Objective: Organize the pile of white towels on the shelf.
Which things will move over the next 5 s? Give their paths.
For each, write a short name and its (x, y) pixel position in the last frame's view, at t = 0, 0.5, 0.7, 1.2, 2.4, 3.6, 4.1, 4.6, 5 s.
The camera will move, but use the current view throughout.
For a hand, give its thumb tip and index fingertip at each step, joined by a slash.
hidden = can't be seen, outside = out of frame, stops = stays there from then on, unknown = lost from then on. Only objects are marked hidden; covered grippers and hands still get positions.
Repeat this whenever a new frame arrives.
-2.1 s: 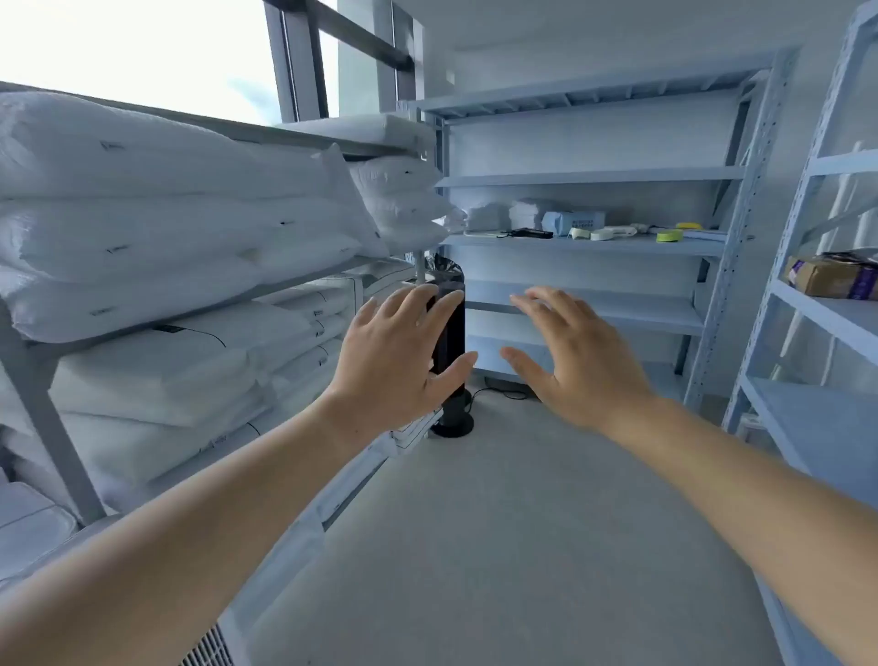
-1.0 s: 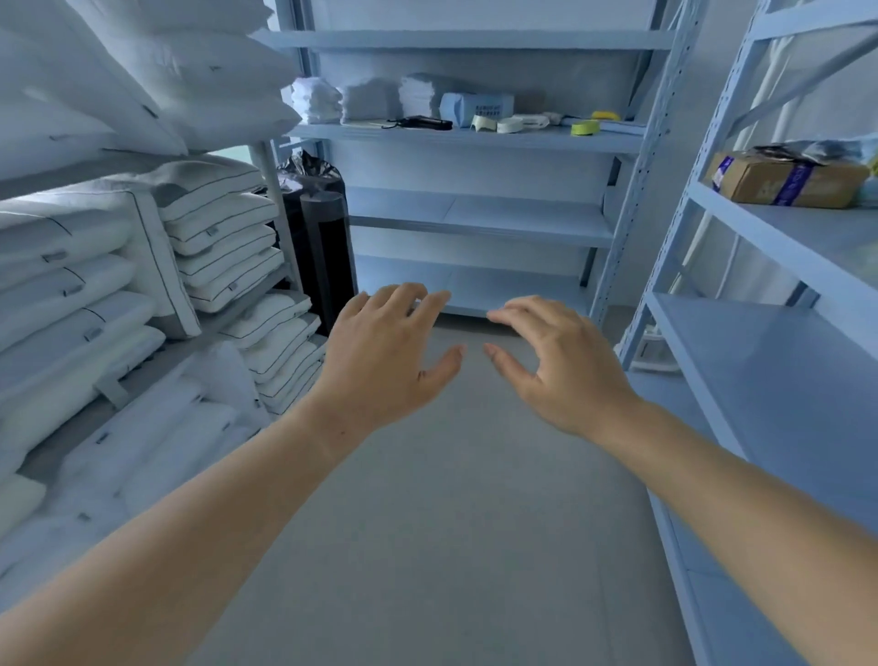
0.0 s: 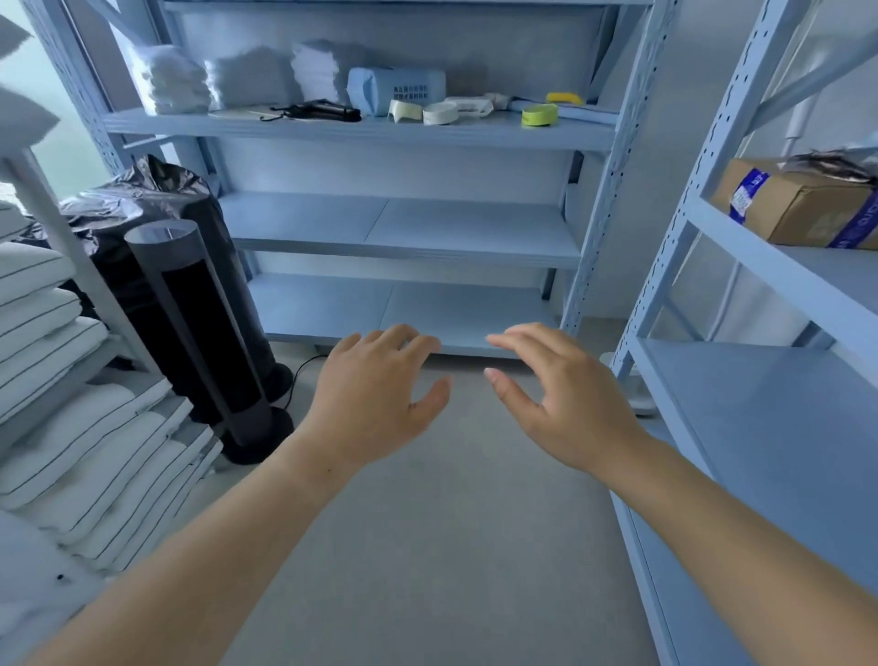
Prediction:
left hand: (446, 376)/(430, 354) (361, 270)/(349, 269) (322, 234)/(311, 226) (267, 177)/(260, 167) (266, 132)/(261, 129) (213, 98)/(211, 94) (200, 95)/(197, 89) (187, 92)/(186, 74) (187, 98)/(185, 77)
right hand: (494, 367)/(488, 343) (386, 268)/(383, 262) (344, 232)/(340, 224) (285, 178)/(281, 171) (273, 133)/(268, 129) (224, 93)/(218, 89) (211, 91)/(205, 88) (200, 83)/(196, 74) (200, 89)/(192, 76)

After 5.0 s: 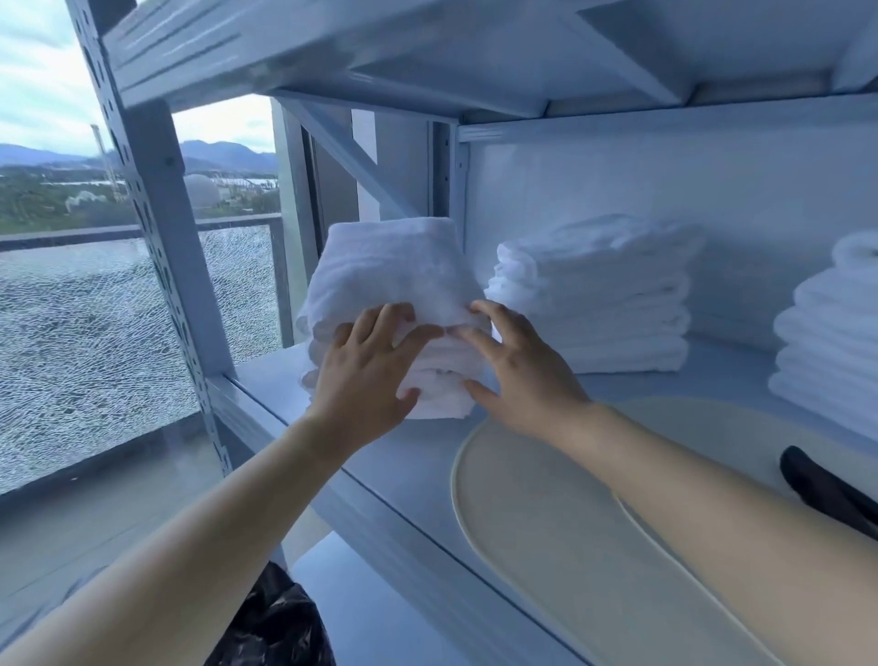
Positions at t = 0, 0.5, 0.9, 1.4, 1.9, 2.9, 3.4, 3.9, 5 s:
stack of large folded white towels: (394, 302) (391, 305) (377, 304) (372, 303) (363, 301) (349, 301) (359, 304) (350, 314) (350, 314)
left hand: (411, 395)/(430, 333) (391, 388)/(403, 312) (344, 372)/(372, 317) (336, 346)/(378, 306) (419, 369)/(407, 289) (358, 376)/(360, 295) (361, 354)/(360, 299) (509, 341)/(504, 299) (536, 361)/(549, 323)
right hand: (462, 378)/(453, 331) (449, 363)/(440, 307) (431, 365)/(413, 317) (419, 369)/(405, 315) (419, 360)/(411, 295) (390, 348)/(380, 281) (426, 352)/(410, 295) (540, 345)/(536, 295) (565, 352)/(567, 300)

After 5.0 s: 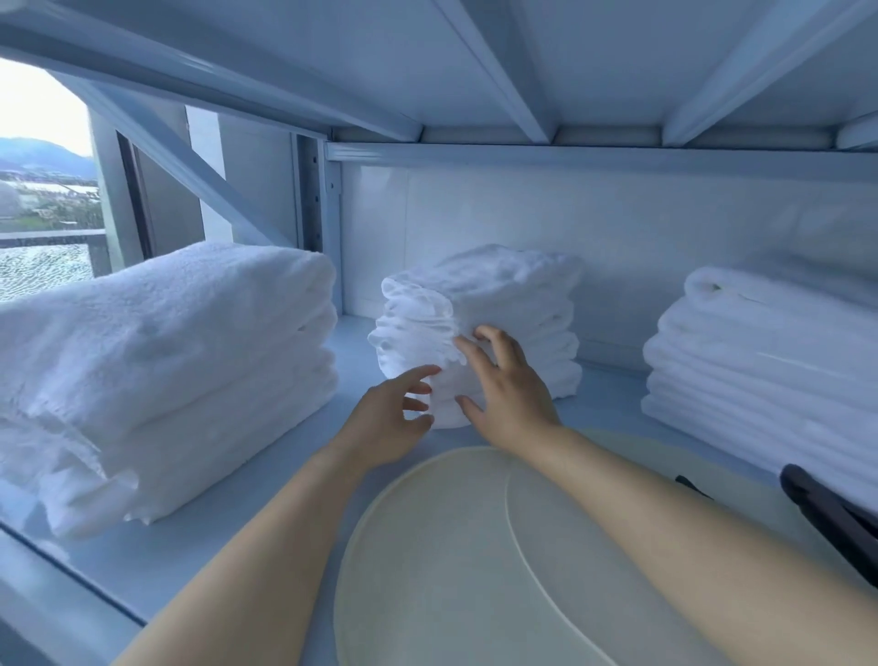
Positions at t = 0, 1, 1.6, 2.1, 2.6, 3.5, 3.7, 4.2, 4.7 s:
left hand: (431, 412)/(443, 366) (423, 411)/(439, 370) (439, 418)/(457, 380) (439, 420)/(458, 385) (456, 411)/(492, 358) (578, 394)/(594, 364) (686, 401)/(707, 367) outside outside
right hand: (461, 397)/(459, 340) (471, 423)/(471, 380) (518, 424)/(486, 384) (536, 420)/(506, 396) (536, 420)/(505, 395) (642, 404)/(627, 365) (754, 401)/(729, 361) outside outside

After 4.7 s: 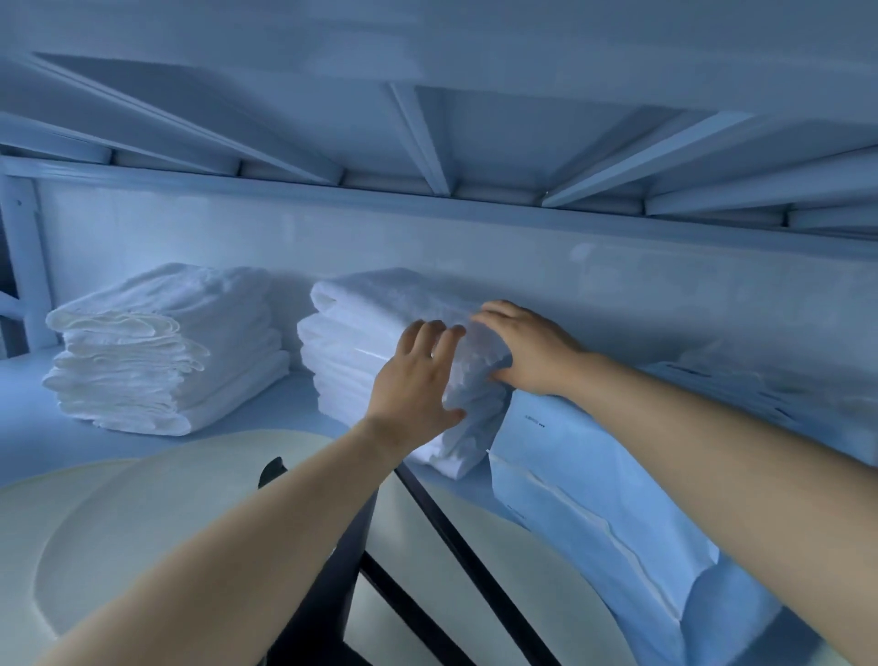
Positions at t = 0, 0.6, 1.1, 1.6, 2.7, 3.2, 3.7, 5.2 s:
tall stack of small white towels: (405, 364) (407, 366) (398, 370) (397, 371) (394, 366) (392, 367) (395, 368) (369, 368)
bunch of black hangers: (364, 597) (364, 597) (364, 597) (364, 597) (378, 648) (388, 654) (372, 610) (372, 610)
left hand: (464, 412)/(458, 332) (415, 399)/(430, 340) (350, 386)/(372, 336) (368, 390)/(377, 330) (390, 481)/(382, 492) (363, 481)/(349, 496) (380, 433)/(350, 317) (302, 408)/(324, 337)
right hand: (492, 369)/(471, 309) (462, 373)/(451, 314) (417, 368)/(409, 314) (421, 369)/(413, 317) (448, 373)/(429, 313) (450, 375)/(434, 314) (441, 380)/(434, 313) (381, 362)/(377, 317)

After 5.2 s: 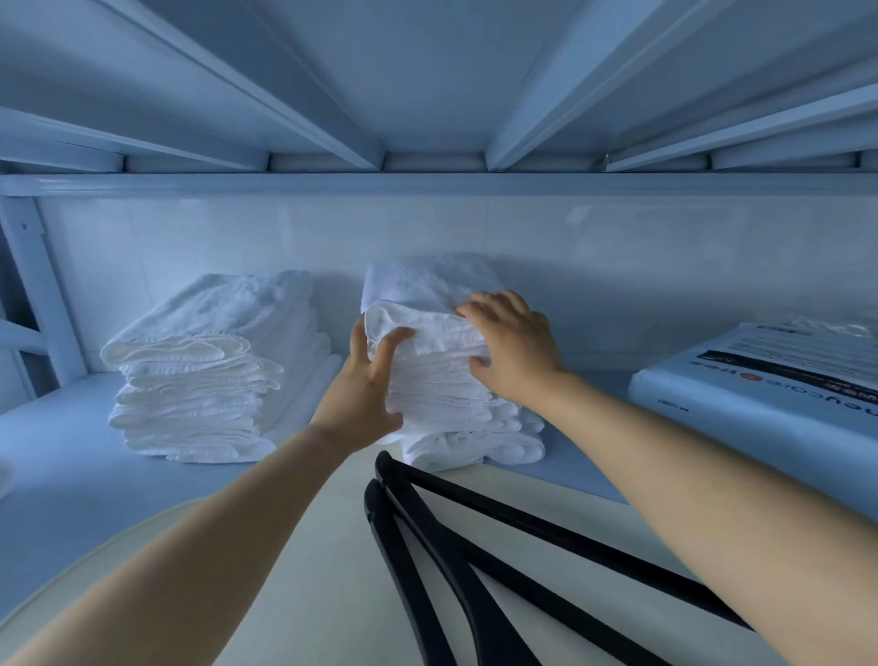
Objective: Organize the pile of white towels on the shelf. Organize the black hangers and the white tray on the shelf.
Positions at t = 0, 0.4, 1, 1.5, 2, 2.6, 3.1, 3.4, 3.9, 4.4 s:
bunch of black hangers: (487, 590) (487, 590) (487, 590) (487, 590) (487, 590) (487, 590) (566, 614) (579, 630) (577, 636) (565, 637)
flat oval white tray: (460, 584) (460, 584) (460, 584) (460, 584) (460, 584) (460, 584) (460, 584) (460, 584) (516, 608) (483, 603)
left hand: (394, 416)/(413, 339) (436, 402)/(444, 312) (453, 449)/(454, 331) (406, 425)/(409, 318) (403, 458)/(385, 364) (331, 605)/(345, 576) (285, 644)/(307, 607) (285, 598)/(298, 569) (245, 559)/(270, 504) (175, 541)/(218, 485)
right hand: (474, 358)/(462, 310) (496, 335)/(485, 286) (497, 408)/(496, 305) (471, 387)/(463, 301) (479, 403)/(467, 328) (439, 540)/(429, 517) (401, 616)/(434, 553) (408, 622)/(447, 606) (405, 634)/(437, 631) (412, 626)/(434, 634)

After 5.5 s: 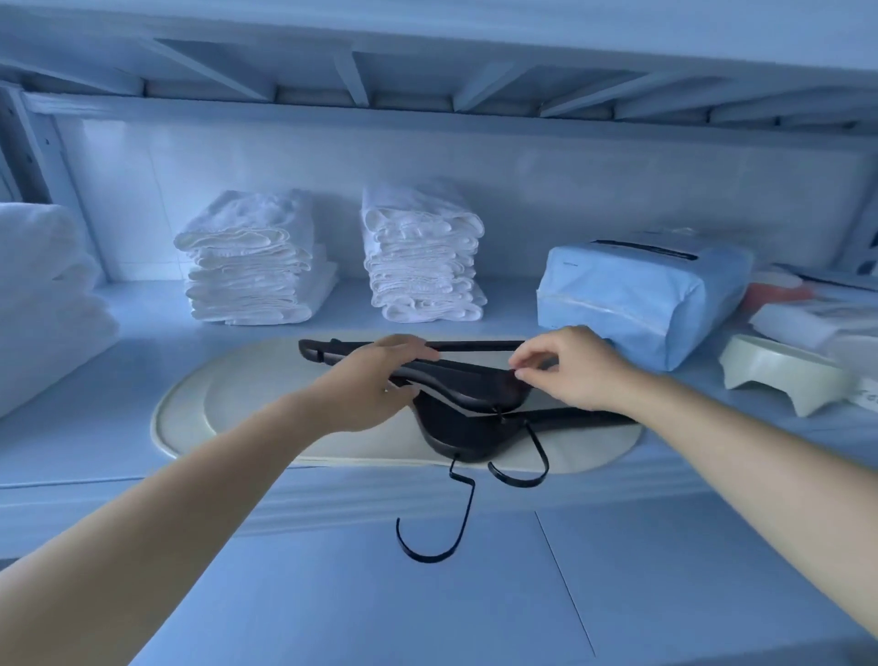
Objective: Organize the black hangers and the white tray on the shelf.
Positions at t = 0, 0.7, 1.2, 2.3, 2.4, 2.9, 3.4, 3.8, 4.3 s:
bunch of black hangers: (469, 389) (478, 396) (486, 385) (486, 385) (486, 385) (486, 385) (486, 385) (486, 385) (489, 376)
flat oval white tray: (418, 401) (418, 401) (418, 401) (449, 400) (454, 400) (455, 389) (459, 393) stops
left hand: (415, 383)/(442, 349) (411, 398)/(467, 375) (411, 440)/(438, 377) (463, 482)/(456, 423) (463, 476)/(456, 421) (469, 452)/(452, 413) (434, 438)/(443, 399) (433, 445)/(439, 408) (362, 440)/(377, 418)
right hand: (518, 372)/(508, 368) (522, 400)/(503, 380) (553, 439)/(536, 416) (614, 433)/(609, 448) (626, 429)/(648, 438) (617, 401)/(579, 408) (603, 431)/(591, 427) (593, 437)/(582, 425) (506, 378)/(494, 366)

